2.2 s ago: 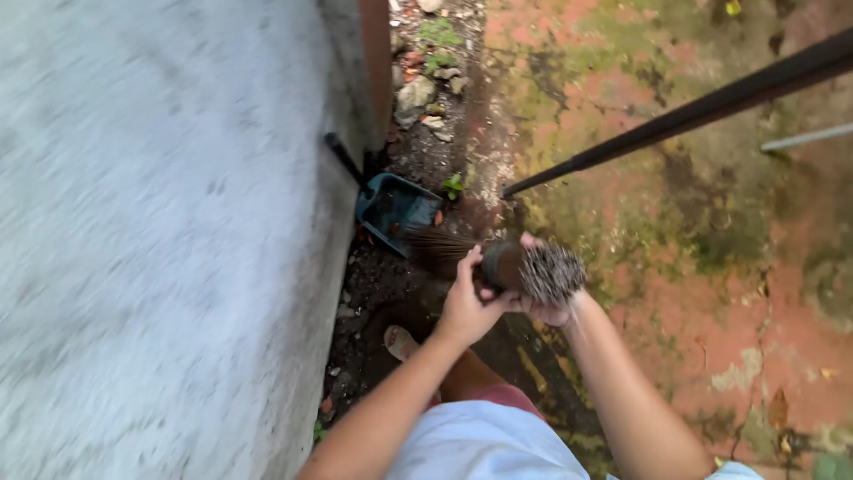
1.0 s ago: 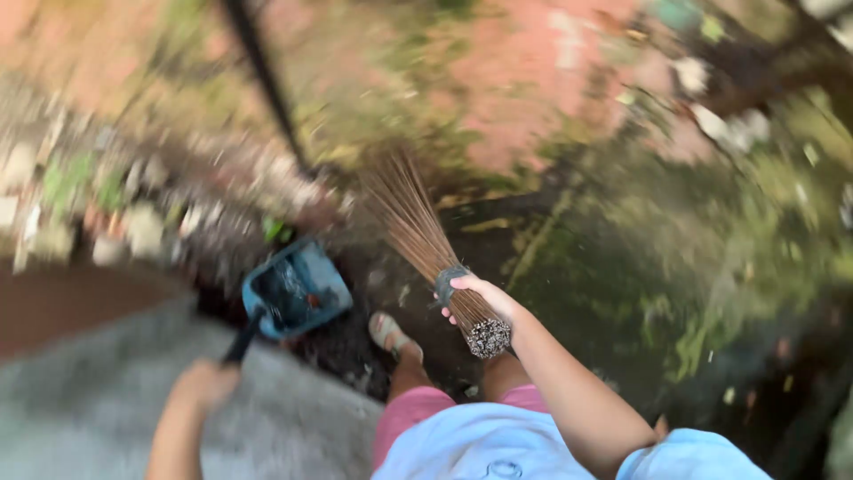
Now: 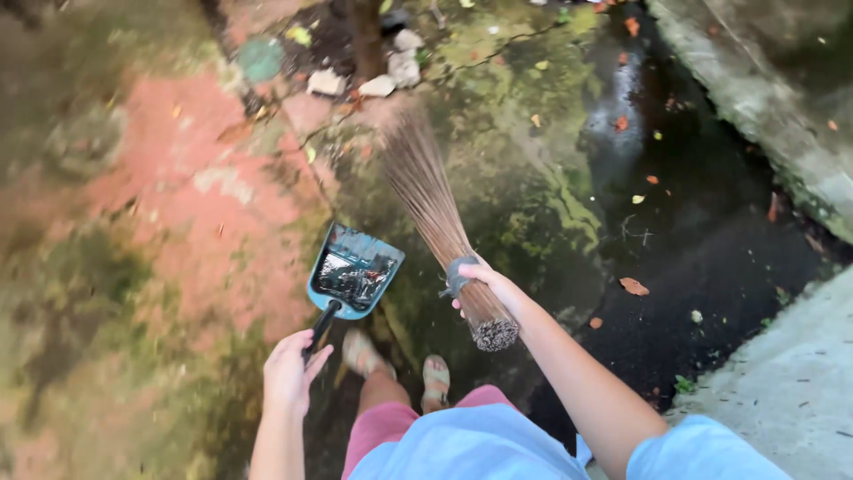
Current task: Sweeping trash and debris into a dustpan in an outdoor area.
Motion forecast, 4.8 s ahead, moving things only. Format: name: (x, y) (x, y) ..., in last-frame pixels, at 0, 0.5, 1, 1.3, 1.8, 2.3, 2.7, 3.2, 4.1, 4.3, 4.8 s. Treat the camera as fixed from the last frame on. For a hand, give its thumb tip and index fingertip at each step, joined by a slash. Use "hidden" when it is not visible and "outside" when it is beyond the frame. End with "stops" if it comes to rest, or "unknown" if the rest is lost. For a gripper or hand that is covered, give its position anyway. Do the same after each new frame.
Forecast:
stick broom: (443, 233) (548, 140) (664, 152) (697, 130) (702, 175) (661, 168) (638, 139) (630, 193) (660, 254) (630, 298) (660, 291)
blue long-handled dustpan: (353, 271) (458, 99) (613, 35) (676, 32) (739, 25) (732, 57) (726, 52) (761, 70) (791, 165) (788, 184) (799, 240)
left hand: (301, 337)/(309, 335) (412, 151)/(412, 141) (560, 66)/(559, 64) (617, 53)/(617, 51) (675, 43)/(674, 42) (680, 62)/(679, 57) (679, 69)/(681, 66) (702, 83)/(708, 81) (738, 163)/(745, 162) (744, 167)/(749, 167) (753, 222)/(757, 222)
right hand: (463, 270)/(457, 251) (541, 172)/(539, 171) (652, 162)/(646, 171) (685, 135)/(676, 148) (684, 167)/(685, 187) (651, 175)/(657, 191) (624, 149)/(633, 159) (615, 178)/(624, 200) (645, 236)/(643, 265) (629, 271)/(618, 298) (649, 265)/(641, 295)

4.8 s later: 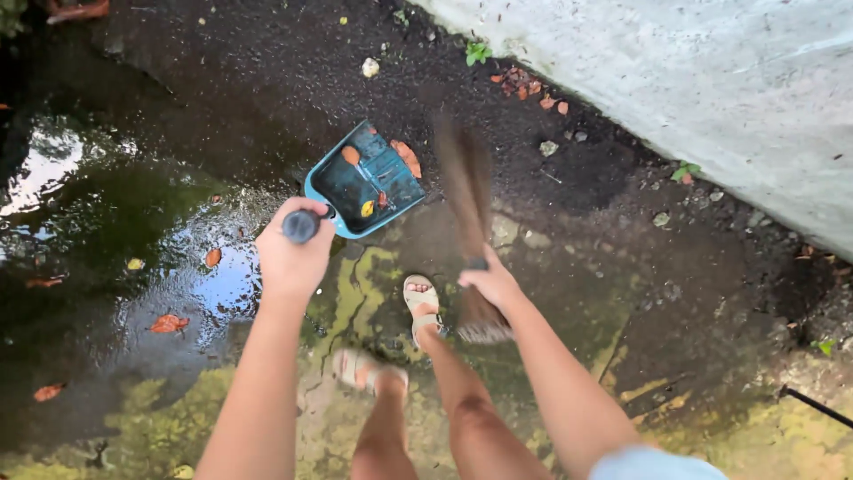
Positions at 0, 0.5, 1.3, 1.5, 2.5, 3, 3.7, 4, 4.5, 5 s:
stick broom: (471, 227) (532, 211) (549, 137) (522, 134) (419, 167) (399, 180) (408, 210) (369, 221) (335, 162) (283, 146)
blue long-handled dustpan: (364, 180) (349, 142) (344, 126) (346, 125) (321, 141) (307, 146) (285, 155) (270, 167) (160, 216) (79, 210)
left hand: (330, 223)/(323, 214) (279, 196)/(272, 187) (284, 206)/(276, 194) (291, 205)/(281, 194) (295, 185)/(285, 175) (299, 183)/(291, 176) (283, 223)/(272, 214) (255, 242)/(244, 234) (147, 296)/(134, 293) (96, 295)/(80, 295)
right hand: (465, 280)/(487, 242) (527, 269)/(554, 235) (566, 198)/(577, 149) (529, 187)/(544, 150) (463, 227)/(452, 177) (443, 239)/(427, 190) (440, 278)/(448, 224) (417, 280)/(414, 238) (379, 205)/(359, 160) (342, 207)/(325, 145)

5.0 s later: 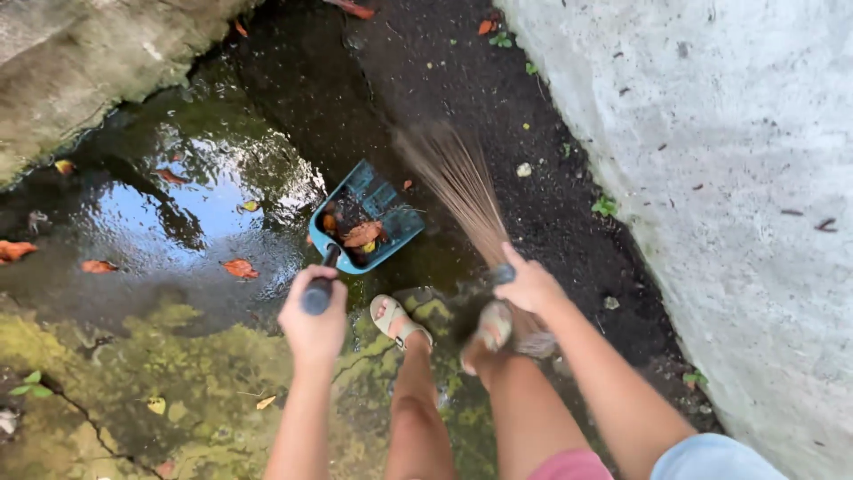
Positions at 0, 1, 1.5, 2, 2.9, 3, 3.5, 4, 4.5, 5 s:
stick broom: (480, 227) (514, 54) outside outside (449, 30) (453, 10) (470, 27) (499, 41) (446, 60) (422, 108)
blue long-handled dustpan: (365, 219) (361, 17) (347, 2) outside outside (324, 1) (321, 3) (325, 13) (309, 24) (266, 71)
left hand: (337, 284)/(329, 279) (299, 86)/(290, 77) (274, 40)/(263, 27) (282, 20)/(274, 14) (280, 15)/(272, 9) (279, 17)/(272, 11) (284, 23)/(275, 17) (293, 31)/(284, 25) (305, 43)/(289, 34) (223, 132)/(196, 127)
right hand: (502, 299)/(508, 244) (548, 96)/(546, 71) (471, 24)/outside (490, 11)/outside (510, 74)/(479, 31) (496, 67)/(477, 20) (520, 82)/(501, 35) (533, 106)/(527, 59) (485, 119)/(480, 73) (474, 162)/(468, 118)

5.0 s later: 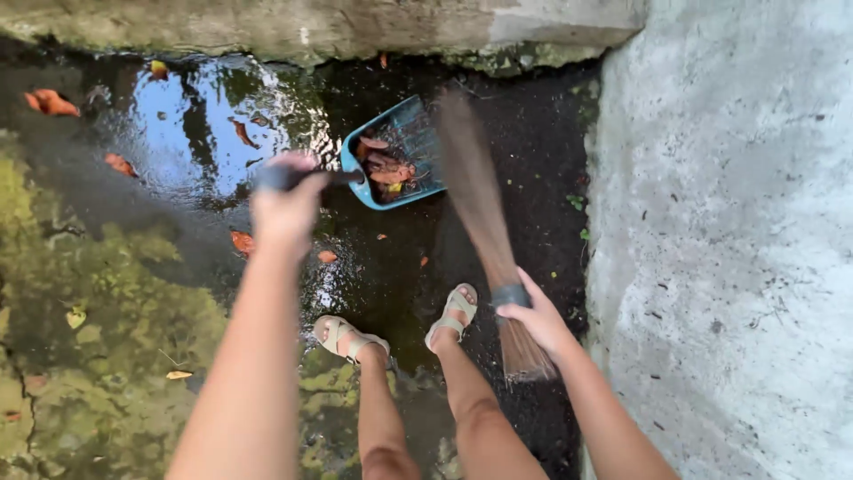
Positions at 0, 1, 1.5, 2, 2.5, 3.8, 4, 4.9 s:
stick broom: (488, 240) (324, 334) (253, 342) (231, 366) (249, 361) (210, 374) (224, 347) (359, 130)
blue long-handled dustpan: (392, 155) (125, 317) (108, 326) (100, 331) (82, 361) (82, 373) (87, 360) (97, 228)
left hand: (324, 177)/(305, 163) (37, 438)/(17, 431) (39, 417)/(20, 412) (36, 423)/(17, 416) (25, 460)/(1, 458) outside outside outside
right hand: (504, 314)/(518, 270) (328, 390)/(353, 352) (271, 415)/(292, 353) (272, 437)/(273, 368) (254, 407)/(286, 357) (240, 426)/(254, 370) (246, 415)/(262, 355) (346, 163)/(364, 136)

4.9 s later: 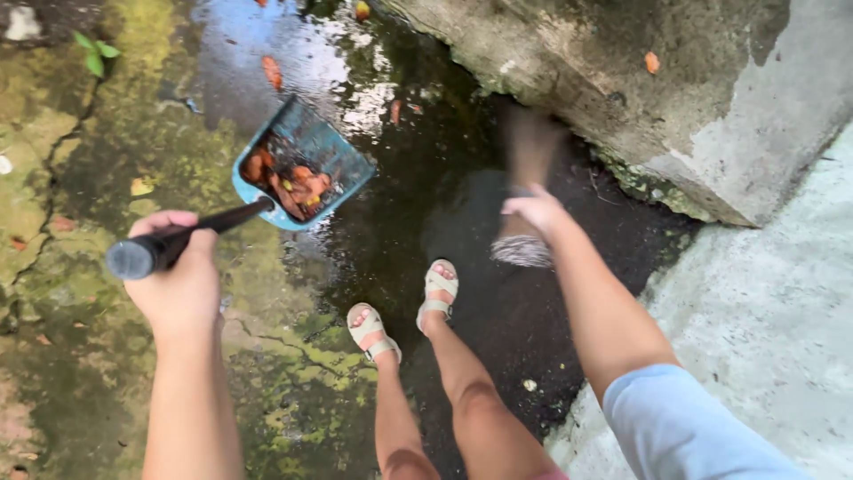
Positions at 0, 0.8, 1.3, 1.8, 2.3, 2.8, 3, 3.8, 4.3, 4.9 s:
stick broom: (528, 187) (452, 175) (420, 162) (282, 141) (244, 108) outside outside outside outside outside
blue long-handled dustpan: (301, 165) (304, 156) (284, 157) (166, 134) (165, 128) (161, 72) (155, 22) (167, 22) stops
left hand: (208, 232)/(188, 220) (249, 188)/(237, 179) (138, 216)/(119, 206) (12, 163)/outside (7, 126)/outside outside outside outside outside outside
right hand: (505, 210)/(521, 189) (467, 234)/(472, 193) (451, 227)/(456, 177) (322, 188)/(326, 148) (285, 161)/(287, 115) outside outside outside outside outside

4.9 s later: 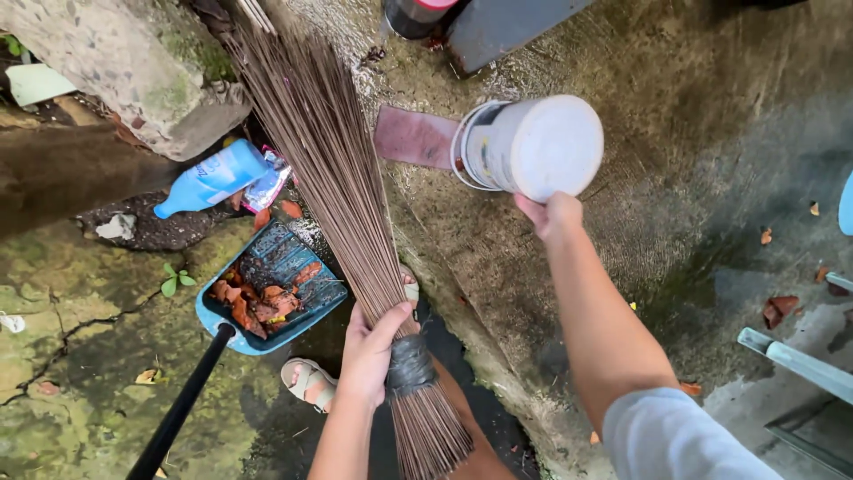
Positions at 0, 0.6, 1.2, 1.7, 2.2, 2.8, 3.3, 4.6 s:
stick broom: (360, 247) (356, 220) (320, 227) (256, 250) (229, 306) (244, 344) (184, 344) (170, 329)
white plastic bucket: (529, 147) (591, 57) (602, 53) (602, 53) (602, 53) (602, 53) (602, 53) hidden
flat maroon sheet: (416, 139) (416, 139) (429, 138) (391, 146) (336, 222) (290, 288) (290, 288) hidden
pink sachet strip: (300, 134) (300, 134) (300, 134) (300, 134) (300, 134) (300, 134) (267, 237) (278, 310)
silver and pink foil wrapper: (267, 184) (267, 184) (267, 184) (267, 184) (267, 184) (267, 184) (267, 184) (276, 270)
left hand: (404, 307)/(392, 290) (404, 291)/(392, 279) (371, 320)/(352, 296) (326, 371)/(300, 345) (306, 439)/(276, 410) (372, 404)/(342, 394) (289, 363)/(274, 362) (291, 355)/(271, 355)
right hand: (551, 191)/(545, 176) (607, 97)/(592, 87) (469, 161)/(476, 164) (404, 188)/(408, 188) (298, 312)/(301, 305) (325, 202)/(320, 192) (310, 296)/(302, 286) (293, 277)/(290, 272)

